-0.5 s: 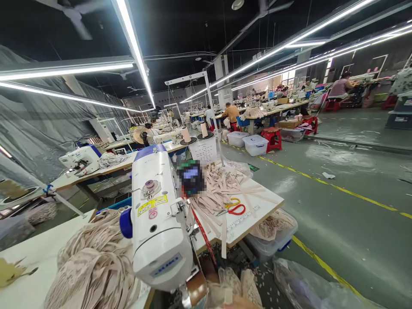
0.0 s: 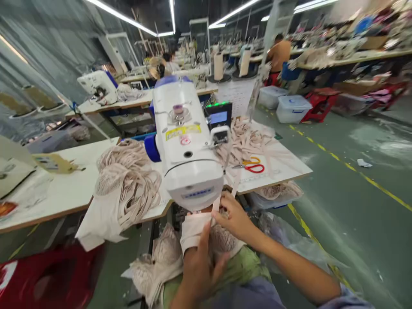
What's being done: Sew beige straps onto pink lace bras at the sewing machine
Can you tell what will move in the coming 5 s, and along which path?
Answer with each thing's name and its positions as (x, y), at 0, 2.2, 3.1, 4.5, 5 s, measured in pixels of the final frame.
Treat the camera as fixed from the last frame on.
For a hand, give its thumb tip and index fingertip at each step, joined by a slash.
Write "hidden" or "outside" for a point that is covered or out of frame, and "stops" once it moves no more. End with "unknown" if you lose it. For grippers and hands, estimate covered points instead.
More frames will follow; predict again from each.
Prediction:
pink lace bra piece with strap: (207, 233) (207, 221) (213, 222) hidden (219, 232)
pink lace bra piece with strap: (158, 264) (158, 264) (158, 264) (158, 264) (169, 258)
left hand: (223, 258)/(211, 227) (208, 245)/(202, 218) (212, 245)/(198, 218) unknown
right hand: (211, 218)/(212, 220) (206, 196)/(202, 195) (217, 211)/(224, 213) unknown

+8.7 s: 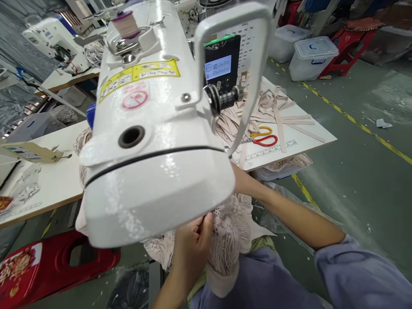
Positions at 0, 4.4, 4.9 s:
pink lace bra piece with strap: (224, 240) hidden (226, 227)

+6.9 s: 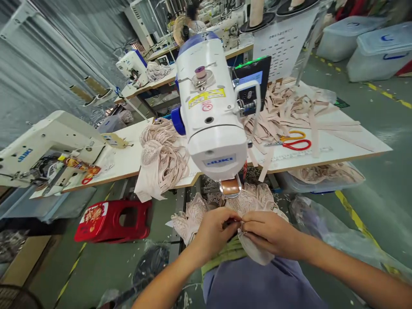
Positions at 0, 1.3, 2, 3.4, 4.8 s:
pink lace bra piece with strap: (252, 225) (247, 213) (247, 212) (231, 205) (260, 207)
left hand: (236, 221)/(241, 224) (235, 208)/(240, 209) (238, 205)/(243, 203) (213, 194)/(229, 192) (228, 200)/(231, 186)
right hand: (245, 230)/(244, 238) (246, 196)/(243, 202) (246, 208)/(243, 211) (238, 190)/(230, 188) (239, 181)/(225, 173)

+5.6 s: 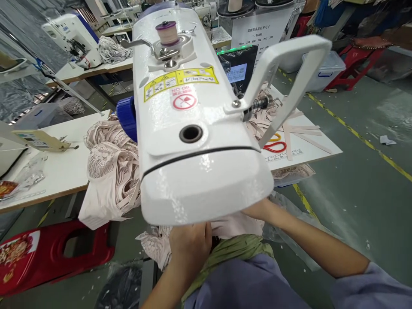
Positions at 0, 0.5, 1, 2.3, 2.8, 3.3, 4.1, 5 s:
pink lace bra piece with strap: (233, 227) (232, 234) (188, 256) (232, 233) (237, 223) (231, 229) (230, 229) (233, 226)
red and yellow handled scissors: (273, 144) (273, 144) (273, 144) (273, 144) (279, 149) (277, 253) (245, 260) (262, 221)
left hand: (204, 216)/(207, 205) (215, 229)/(216, 227) (170, 235)/(174, 244) (206, 219)/(206, 229) (210, 223)/(213, 223) (214, 223)/(218, 226) (213, 220)/(213, 231) (207, 222)/(209, 223)
right hand: (223, 197)/(213, 181) (230, 221)/(237, 229) (183, 225)/(183, 230) unknown

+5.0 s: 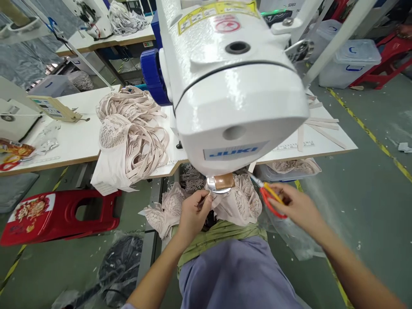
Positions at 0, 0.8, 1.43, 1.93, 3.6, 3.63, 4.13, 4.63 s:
pink lace bra piece with strap: (235, 203) (247, 220) (246, 212) (238, 196) (238, 195) (239, 196) (241, 190) (241, 201)
red and yellow handled scissors: (268, 194) (291, 129) stops
left hand: (211, 197)/(212, 199) (250, 223)/(247, 227) (227, 196)/(227, 208) (217, 189)/(217, 185) (222, 187)/(221, 188) (222, 188)/(221, 187) (225, 193)/(227, 190) (214, 200)/(216, 194)

